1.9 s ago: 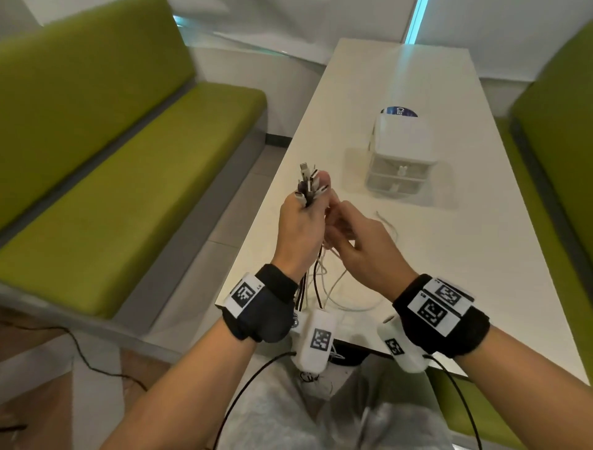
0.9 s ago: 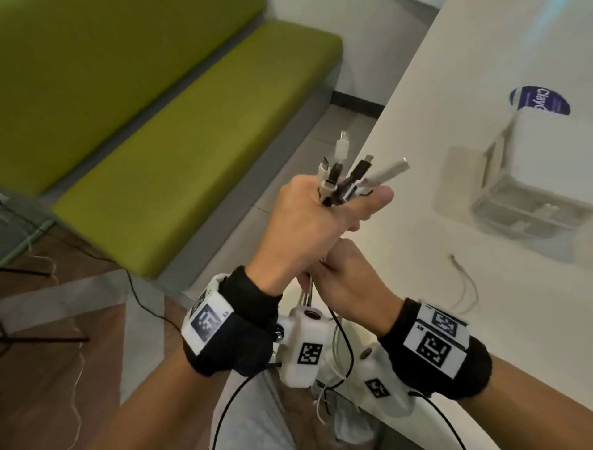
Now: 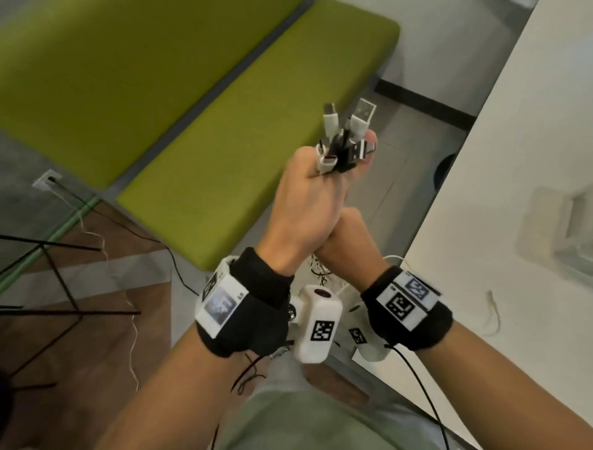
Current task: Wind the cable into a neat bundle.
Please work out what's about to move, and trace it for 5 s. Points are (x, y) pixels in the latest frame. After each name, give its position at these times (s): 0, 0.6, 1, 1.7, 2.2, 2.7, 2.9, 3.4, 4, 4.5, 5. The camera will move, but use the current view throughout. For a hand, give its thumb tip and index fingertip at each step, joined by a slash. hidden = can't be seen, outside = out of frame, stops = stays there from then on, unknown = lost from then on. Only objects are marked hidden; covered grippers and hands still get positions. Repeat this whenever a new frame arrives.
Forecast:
bunch of black and white cables: (341, 158) (164, 67) (178, 82) (227, 154) (242, 111) (127, 78) (181, 98) (230, 125) (175, 113) (193, 85) outside
left hand: (375, 134)/(370, 179) (192, 28)/(228, 92) (120, 37)/(125, 114) (254, 136)/(211, 181) (227, 80)/(169, 155) (210, 54)/(147, 126) (249, 76)/(191, 140) (251, 104)/(236, 164) (206, 95)/(170, 150) (210, 59)/(171, 111) outside/(109, 25)

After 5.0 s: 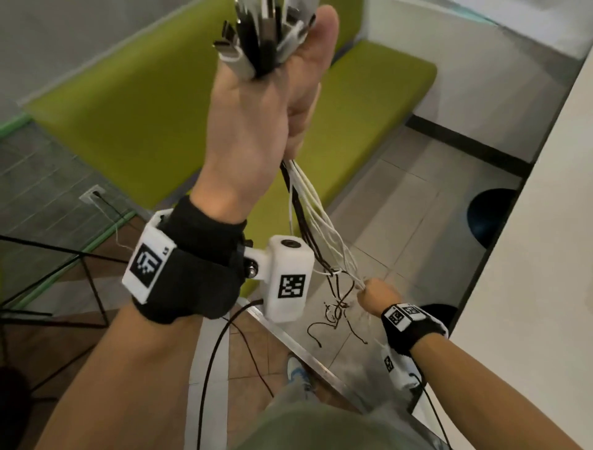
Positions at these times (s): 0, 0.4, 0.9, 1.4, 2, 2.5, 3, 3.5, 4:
bunch of black and white cables: (265, 56) (304, 77) (306, 93) (313, 104) (254, 133) (279, 139) (261, 165) (325, 195) (307, 256)
left hand: (316, 36)/(317, 122) (350, 50)/(334, 123) (351, 67)/(368, 133) (358, 70)/(368, 132) (305, 71)/(301, 138) (347, 96)/(311, 153) (331, 121)/(290, 177) (375, 152)/(345, 193) (376, 211)/(356, 251)
right hand: (361, 291)/(362, 295) (350, 298)/(367, 266) (324, 261)/(326, 273) (335, 312)/(334, 277) (383, 293)/(389, 271) (267, 280)/(268, 241) (338, 264)/(342, 269) (339, 282)/(349, 240) (359, 259)/(354, 259)

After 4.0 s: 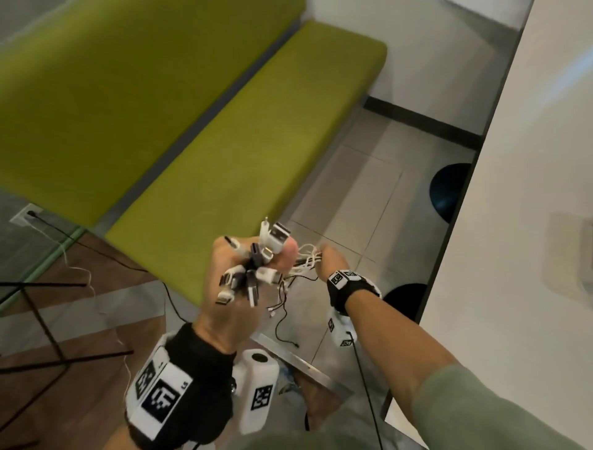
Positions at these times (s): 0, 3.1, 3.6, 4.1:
bunch of black and white cables: (255, 272) (265, 217) (278, 231) (268, 199)
left hand: (294, 236)/(284, 282) (292, 181)/(273, 200) (290, 202)/(300, 201) (261, 165)/(302, 158)
right hand: (321, 258)/(316, 258) (253, 234)/(260, 241) (285, 257)/(283, 247) (347, 269)/(336, 256)

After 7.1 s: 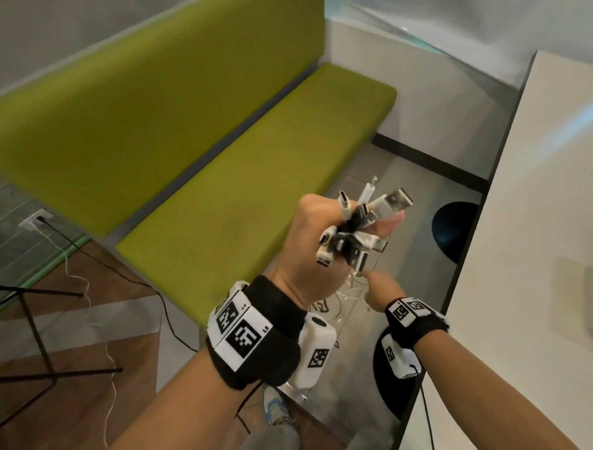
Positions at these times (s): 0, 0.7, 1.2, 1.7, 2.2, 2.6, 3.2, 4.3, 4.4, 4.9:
bunch of black and white cables: (352, 238) (416, 348) (519, 434) outside outside outside outside outside outside outside
left hand: (388, 191)/(388, 199) (442, 339)/(443, 387) (515, 431)/(553, 436) outside outside outside outside outside outside outside
right hand: (375, 293)/(357, 274) (366, 372)/(368, 376) outside outside outside outside outside outside outside outside

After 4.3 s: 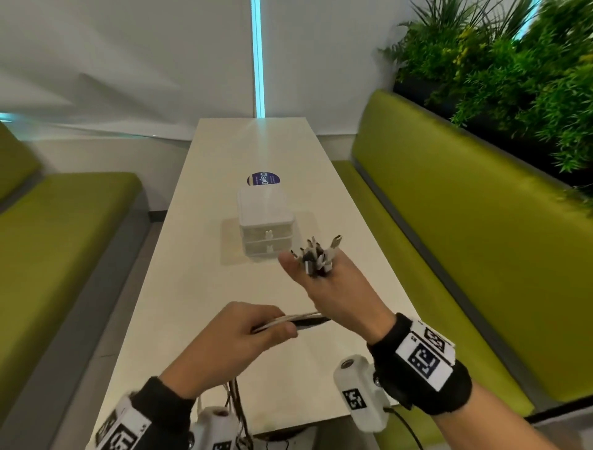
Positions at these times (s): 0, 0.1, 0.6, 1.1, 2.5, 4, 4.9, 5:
bunch of black and white cables: (316, 264) (298, 279) (289, 318) (289, 317) (302, 271) (306, 249) (272, 323) (276, 319)
left hand: (300, 323)/(285, 343) (303, 323)/(277, 344) (278, 333)/(271, 359) (285, 349)/(270, 346) (282, 282)/(293, 300) (265, 330)/(267, 360) (261, 288)/(255, 293) (264, 287)/(257, 291)
right hand: (279, 259)/(297, 292) (275, 276)/(276, 300) (281, 321)/(290, 320) (264, 330)/(285, 337) (260, 260)/(276, 283) (259, 245)/(275, 274) (268, 324)/(258, 314) (266, 321)/(261, 315)

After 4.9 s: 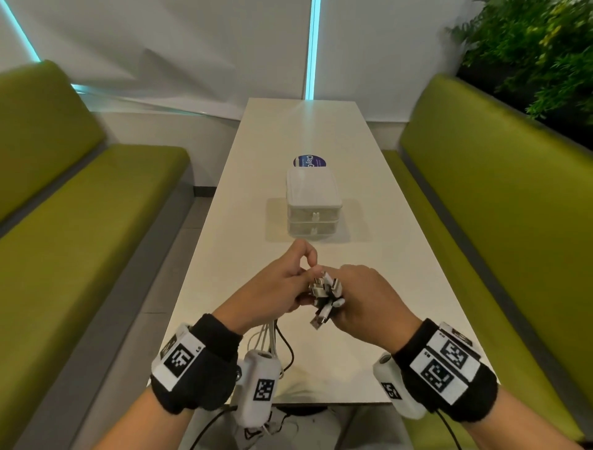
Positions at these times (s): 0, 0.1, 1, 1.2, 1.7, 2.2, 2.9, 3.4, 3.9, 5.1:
bunch of black and white cables: (325, 300) (329, 297) (356, 252) (354, 259) (362, 273) (353, 262) (366, 256) (364, 271) (365, 279) (338, 306)
left hand: (318, 264)/(311, 268) (321, 264)/(314, 267) (320, 281)/(313, 316) (334, 283)/(330, 316) (358, 282)/(345, 311) (338, 292)/(339, 313) (352, 290)/(359, 279) (352, 326)/(324, 353) (307, 290)/(289, 311) (332, 291)/(333, 303)
right hand: (319, 300)/(310, 290) (318, 297)/(314, 291) (343, 250)/(345, 261) (335, 259)/(339, 273) (348, 256)/(354, 268) (310, 264)/(342, 284) (335, 245)/(337, 253) (337, 235)/(343, 244) (331, 238)/(348, 249) (314, 324)/(308, 306)

